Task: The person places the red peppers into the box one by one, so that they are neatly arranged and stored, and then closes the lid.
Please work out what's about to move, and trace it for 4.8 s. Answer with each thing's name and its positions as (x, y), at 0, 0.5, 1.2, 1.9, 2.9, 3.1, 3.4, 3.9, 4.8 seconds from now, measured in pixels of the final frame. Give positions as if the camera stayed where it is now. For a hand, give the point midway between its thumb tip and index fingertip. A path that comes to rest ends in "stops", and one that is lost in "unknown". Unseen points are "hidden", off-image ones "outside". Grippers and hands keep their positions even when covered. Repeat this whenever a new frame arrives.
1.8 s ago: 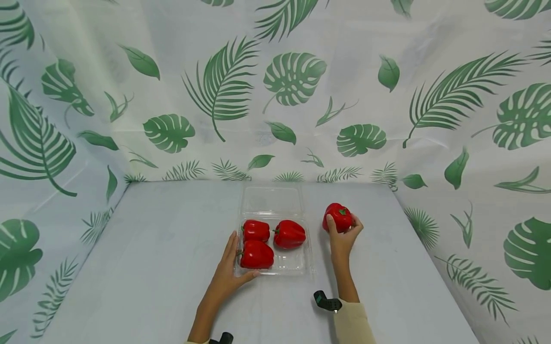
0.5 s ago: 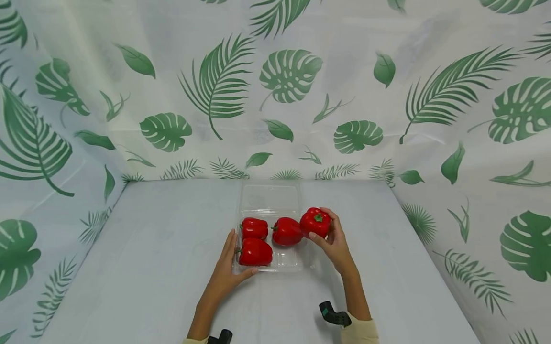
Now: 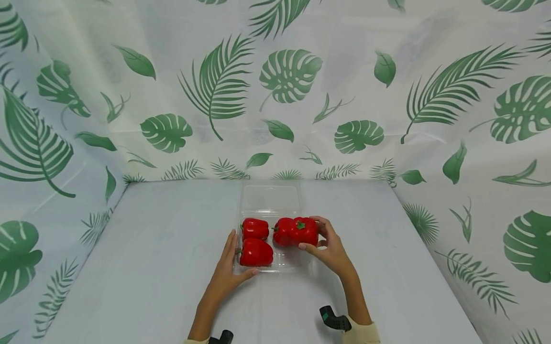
red bell pepper: (303, 232) (296, 241) (293, 251) (292, 252) stops
right hand: (315, 231) (305, 237) (297, 249) stops

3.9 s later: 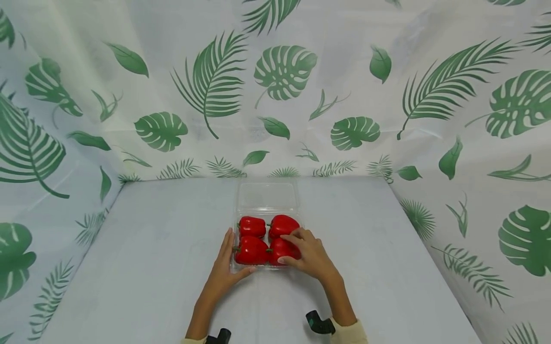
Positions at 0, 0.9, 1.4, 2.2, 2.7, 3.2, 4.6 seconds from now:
clear plastic box lid: (268, 195) (268, 195) (268, 195) (268, 195) (268, 195) (267, 194) (269, 233)
right hand: (290, 249) (292, 249) (296, 245) (318, 211) (311, 204) (311, 198) (317, 219)

